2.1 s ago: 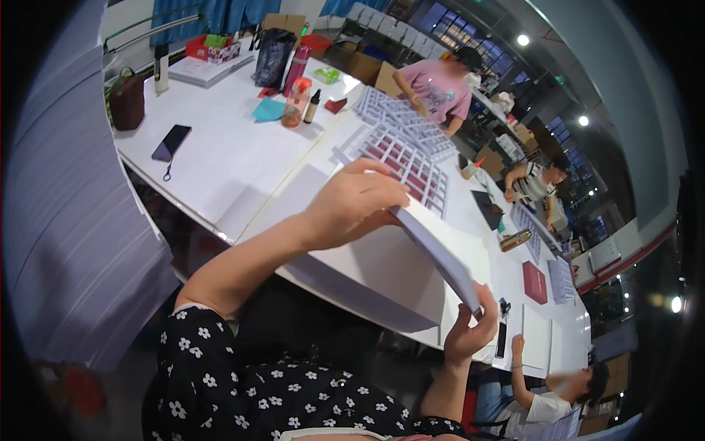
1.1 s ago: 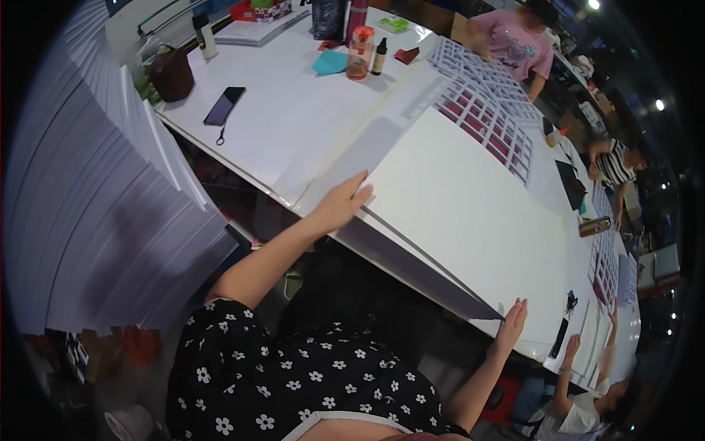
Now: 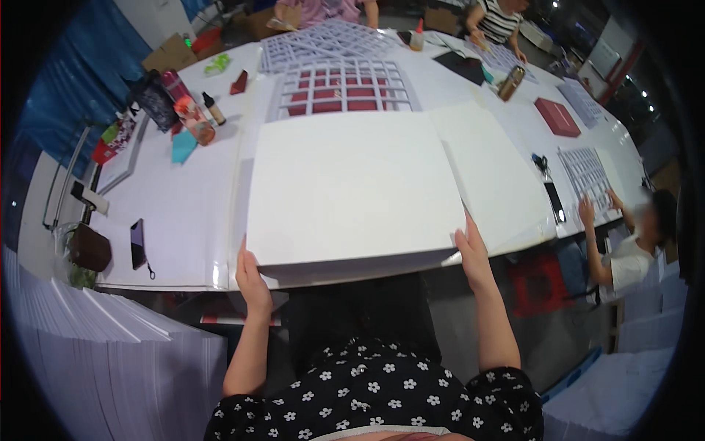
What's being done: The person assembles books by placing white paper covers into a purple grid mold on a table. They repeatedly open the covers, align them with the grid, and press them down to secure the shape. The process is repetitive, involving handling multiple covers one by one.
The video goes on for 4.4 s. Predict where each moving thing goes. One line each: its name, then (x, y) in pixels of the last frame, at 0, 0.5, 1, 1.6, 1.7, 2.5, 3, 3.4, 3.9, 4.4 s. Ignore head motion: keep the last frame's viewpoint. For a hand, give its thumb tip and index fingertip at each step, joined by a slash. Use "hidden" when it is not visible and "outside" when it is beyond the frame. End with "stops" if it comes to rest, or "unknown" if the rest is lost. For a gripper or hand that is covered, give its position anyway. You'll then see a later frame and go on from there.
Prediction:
purple grid frame: (344, 88) (344, 88) (336, 90) (338, 88) (335, 82) (335, 168) (345, 174) stops
left hand: (246, 252)/(248, 237) (237, 244)/(223, 233) (244, 252)/(230, 239) (246, 251)/(236, 239) (247, 251)/(237, 239) (250, 240)/(240, 232) (220, 243)/(226, 233) (255, 266)/(238, 243) (263, 266)/(240, 245) (233, 264)/(237, 261)
right hand: (459, 229)/(459, 210) (422, 121)/(428, 89) (364, 124)/(341, 91) (351, 123)/(324, 89) (352, 112)/(326, 78) (386, 247)/(339, 201) (419, 223)/(428, 172) (458, 246)/(465, 224) (481, 238)/(480, 219) (554, 126)/(523, 107)

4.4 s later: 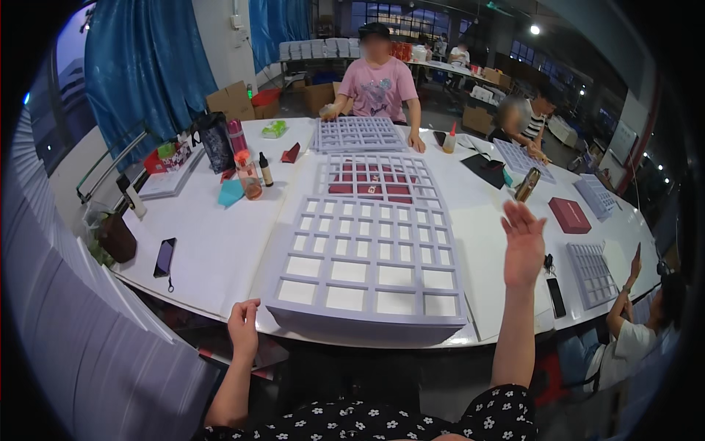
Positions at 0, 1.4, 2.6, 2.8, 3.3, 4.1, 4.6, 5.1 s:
white paper cover sheet: (488, 265) (488, 265) (507, 270) (507, 275) (519, 266) (362, 231) (369, 244) (368, 252)
left hand: (251, 304)/(255, 304) (264, 315)/(254, 302) (268, 316)/(259, 303) (267, 316)/(257, 302) (211, 293)/(210, 280) (254, 264)/(255, 239) (279, 261)/(277, 240) (277, 265)/(277, 246)
right hand: (544, 222)/(518, 208) (476, 318)/(489, 306) (494, 342)/(500, 338) (509, 351)/(510, 356) (542, 327)/(542, 320) (468, 293)/(472, 273) (459, 308)/(460, 287) (456, 308)/(456, 288)

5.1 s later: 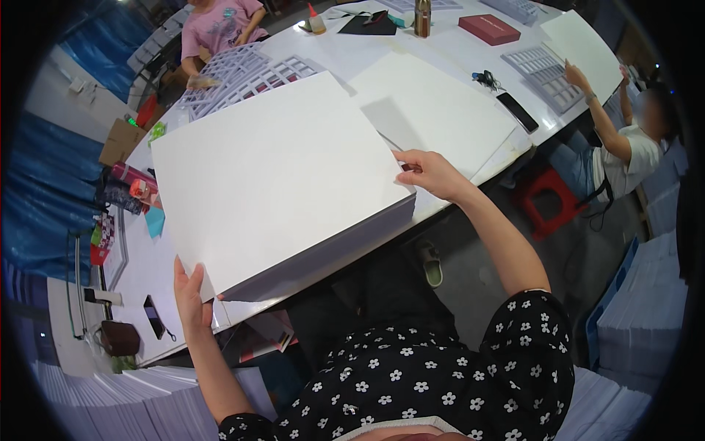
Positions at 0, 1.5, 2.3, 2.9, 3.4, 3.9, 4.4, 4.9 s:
white paper cover sheet: (281, 179) (269, 186) (275, 190) (277, 207) (276, 204) (273, 200) (272, 197) (295, 188)
left hand: (199, 262)/(192, 243) (205, 263)/(195, 243) (211, 263)/(200, 242) (215, 262)/(210, 244) (218, 263)/(211, 245) (220, 262)/(214, 245) (225, 262)/(219, 245) (218, 267)/(209, 247)
right hand: (400, 180)/(388, 157) (355, 265)/(346, 218) (357, 256)/(332, 230) (353, 255)/(336, 226) (345, 263)/(329, 226) (273, 298)/(244, 276) (277, 297)/(245, 277) (390, 195)/(396, 180)

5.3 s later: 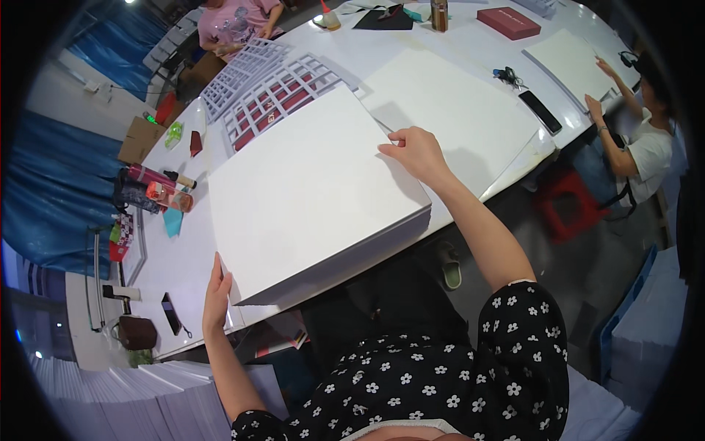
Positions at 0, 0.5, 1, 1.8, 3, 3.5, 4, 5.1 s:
white paper cover sheet: (314, 193) (311, 193) (316, 193) (325, 197) (341, 176) (321, 177) (322, 186) (319, 190)
left hand: (229, 274)/(221, 254) (230, 273)/(218, 256) (234, 276)/(221, 257) (238, 277)/(224, 259) (243, 270)/(231, 253) (248, 288)/(237, 270) (247, 292)/(235, 281) (241, 294)/(231, 281)
right hand: (387, 149)/(397, 140) (374, 126)/(384, 121) (368, 120)/(378, 118) (358, 100)/(364, 97) (230, 173)/(224, 163) (251, 254)/(228, 244) (327, 303)/(284, 266) (436, 215)/(434, 185)

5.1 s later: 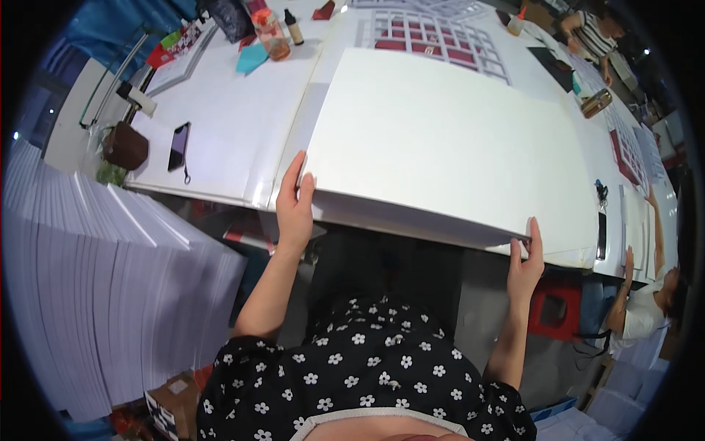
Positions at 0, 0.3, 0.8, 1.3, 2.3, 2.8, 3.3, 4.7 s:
purple grid frame: (432, 42) (432, 42) (430, 40) (431, 45) (446, 88) (411, 127) (432, 129) (432, 132)
left hand: (309, 174)/(303, 153) (273, 154)/(271, 140) (301, 159)/(283, 141) (304, 159)/(285, 143) (305, 153)/(285, 141) (289, 150)/(281, 143) (297, 184)/(285, 158) (311, 190)/(298, 171)
right hand: (518, 242)/(534, 221) (552, 207)/(568, 183) (472, 57)/(470, 45) (464, 66)/(463, 60) (511, 114)/(511, 105) (472, 151)/(466, 135) (515, 250)/(541, 229) (514, 239)/(528, 227)

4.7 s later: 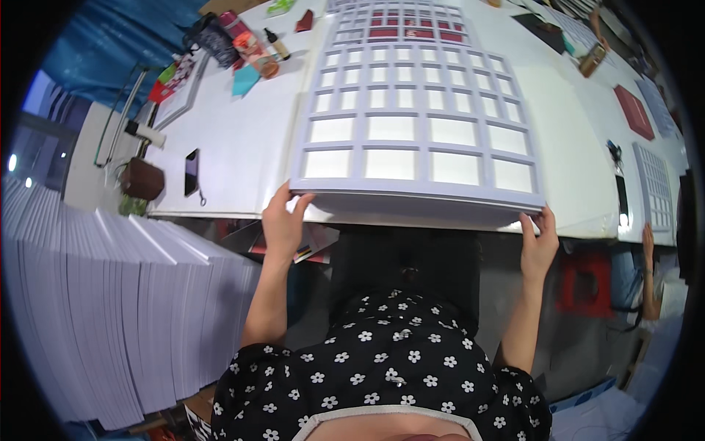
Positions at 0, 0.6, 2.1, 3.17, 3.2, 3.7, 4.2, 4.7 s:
white paper cover sheet: (567, 149) (567, 149) (577, 148) (429, 93) (430, 93) (438, 105) (429, 109) (423, 100)
left hand: (311, 196)/(296, 180) (304, 197)/(293, 181) (245, 175)/(257, 159) (280, 142)/(274, 119) (282, 142)/(276, 119) (288, 140)/(282, 119) (290, 145)/(282, 122) (294, 146)/(288, 122)
right hand: (524, 215)/(538, 201) (520, 217)/(539, 201) (577, 238)/(576, 233) (540, 184)/(545, 162) (538, 185)/(543, 163) (532, 185)/(537, 167) (534, 188)/(547, 168) (481, 221)/(497, 189)

